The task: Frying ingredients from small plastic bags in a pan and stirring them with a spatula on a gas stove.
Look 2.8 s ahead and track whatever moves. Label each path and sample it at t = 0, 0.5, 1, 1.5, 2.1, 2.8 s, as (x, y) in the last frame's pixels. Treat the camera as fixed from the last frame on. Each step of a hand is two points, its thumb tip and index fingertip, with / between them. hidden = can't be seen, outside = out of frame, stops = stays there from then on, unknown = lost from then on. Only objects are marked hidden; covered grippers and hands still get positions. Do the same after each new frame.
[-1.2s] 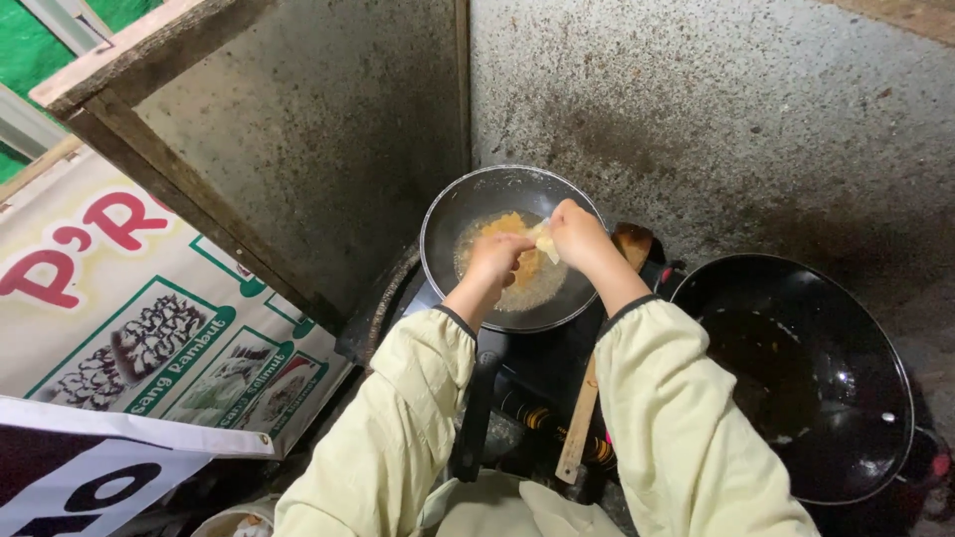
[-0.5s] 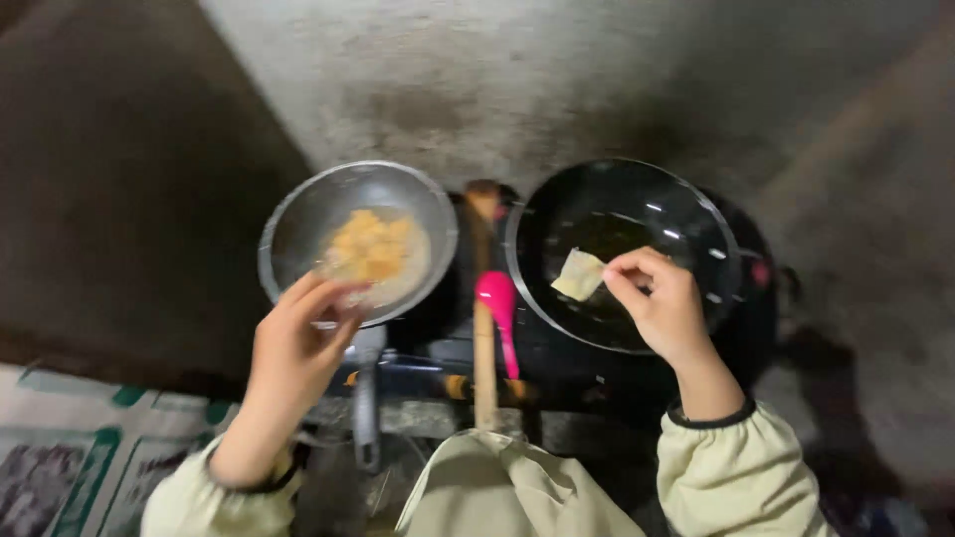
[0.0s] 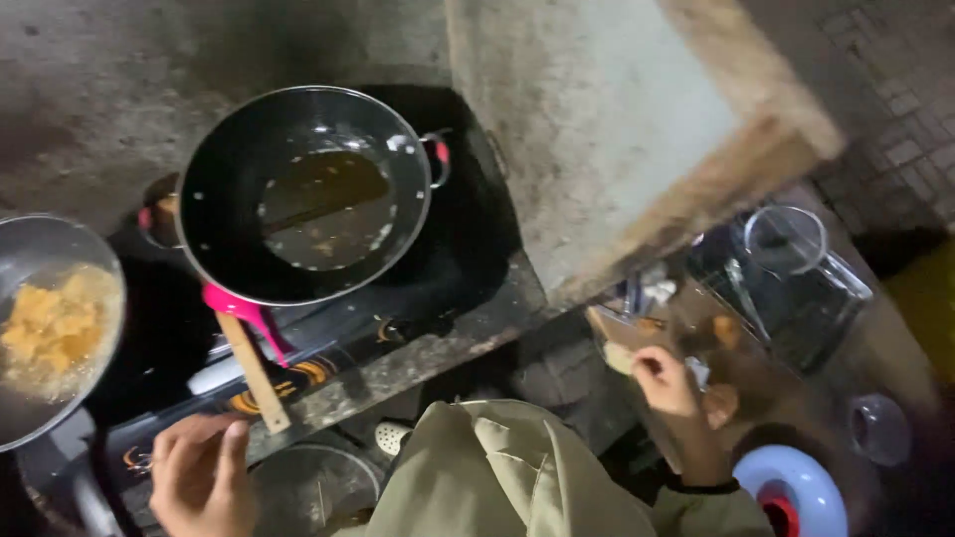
small pale yellow plastic packet: (619, 357) (659, 319) (688, 323) stops
clear plastic bag of white balls: (658, 288) (658, 288) (658, 288) (658, 288) (656, 286) (622, 378)
left hand: (239, 419)/(230, 422) (339, 467)/(331, 460) (562, 471)/(533, 385) (454, 417)/(504, 374) (392, 486)/(396, 446) (599, 417)/(576, 374)
right hand: (638, 365)/(634, 361) (680, 314)/(660, 307) (558, 360)/(514, 365) (555, 388)/(550, 360) (666, 275)/(660, 267) (666, 353)/(665, 352)

